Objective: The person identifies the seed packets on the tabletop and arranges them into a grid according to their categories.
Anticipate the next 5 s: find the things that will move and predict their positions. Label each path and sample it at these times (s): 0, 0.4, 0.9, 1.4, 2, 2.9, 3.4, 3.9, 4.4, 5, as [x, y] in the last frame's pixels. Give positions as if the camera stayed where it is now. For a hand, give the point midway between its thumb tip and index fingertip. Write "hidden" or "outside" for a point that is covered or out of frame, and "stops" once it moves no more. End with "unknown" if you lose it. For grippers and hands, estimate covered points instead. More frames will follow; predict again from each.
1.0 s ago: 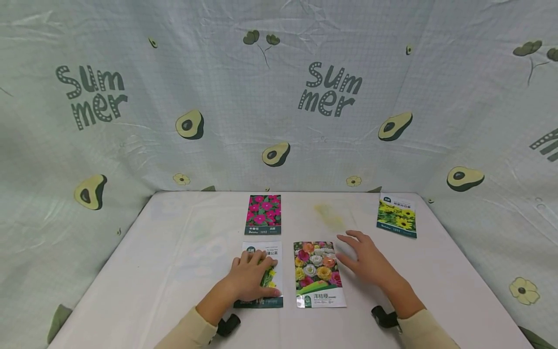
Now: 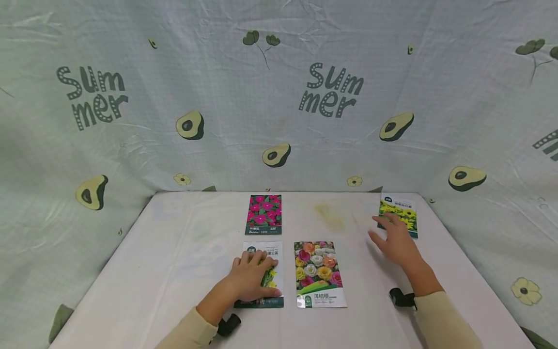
right hand: [368, 226] [376, 221] [386, 213] [387, 213] [386, 210] [382, 213] [381, 213] [380, 213] stops

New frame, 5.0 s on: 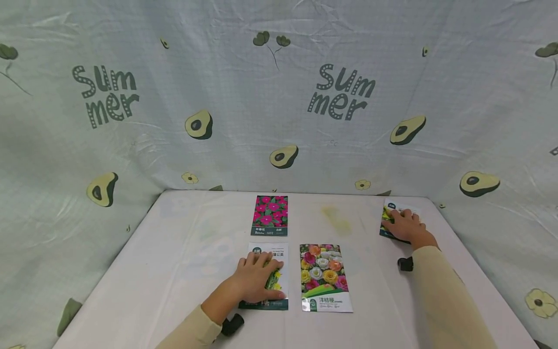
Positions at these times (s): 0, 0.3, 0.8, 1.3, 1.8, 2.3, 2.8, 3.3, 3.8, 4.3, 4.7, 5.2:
yellow sunflower seed packet: [399, 221] [397, 221] [394, 221] [390, 221] [386, 221] [382, 221] [377, 220] [374, 219] [370, 218] [367, 219] [365, 218] [361, 217]
right hand: [383, 218] [381, 218] [377, 219] [373, 219] [368, 219] [365, 219] [360, 219] [356, 218] [353, 217] [348, 217] [346, 217] [343, 216]

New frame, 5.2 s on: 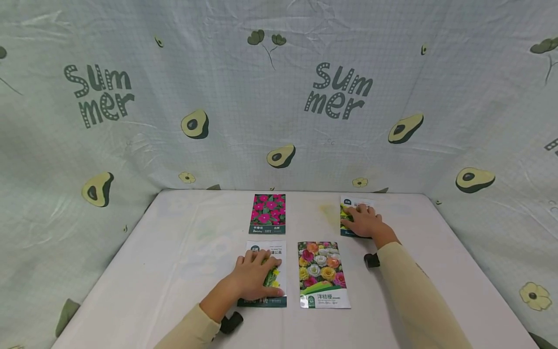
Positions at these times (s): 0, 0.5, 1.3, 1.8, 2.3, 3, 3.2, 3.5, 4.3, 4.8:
yellow sunflower seed packet: [358, 216] [355, 216] [348, 217] [345, 217] [341, 218] [336, 217] [335, 216] [332, 216] [327, 217] [323, 216]

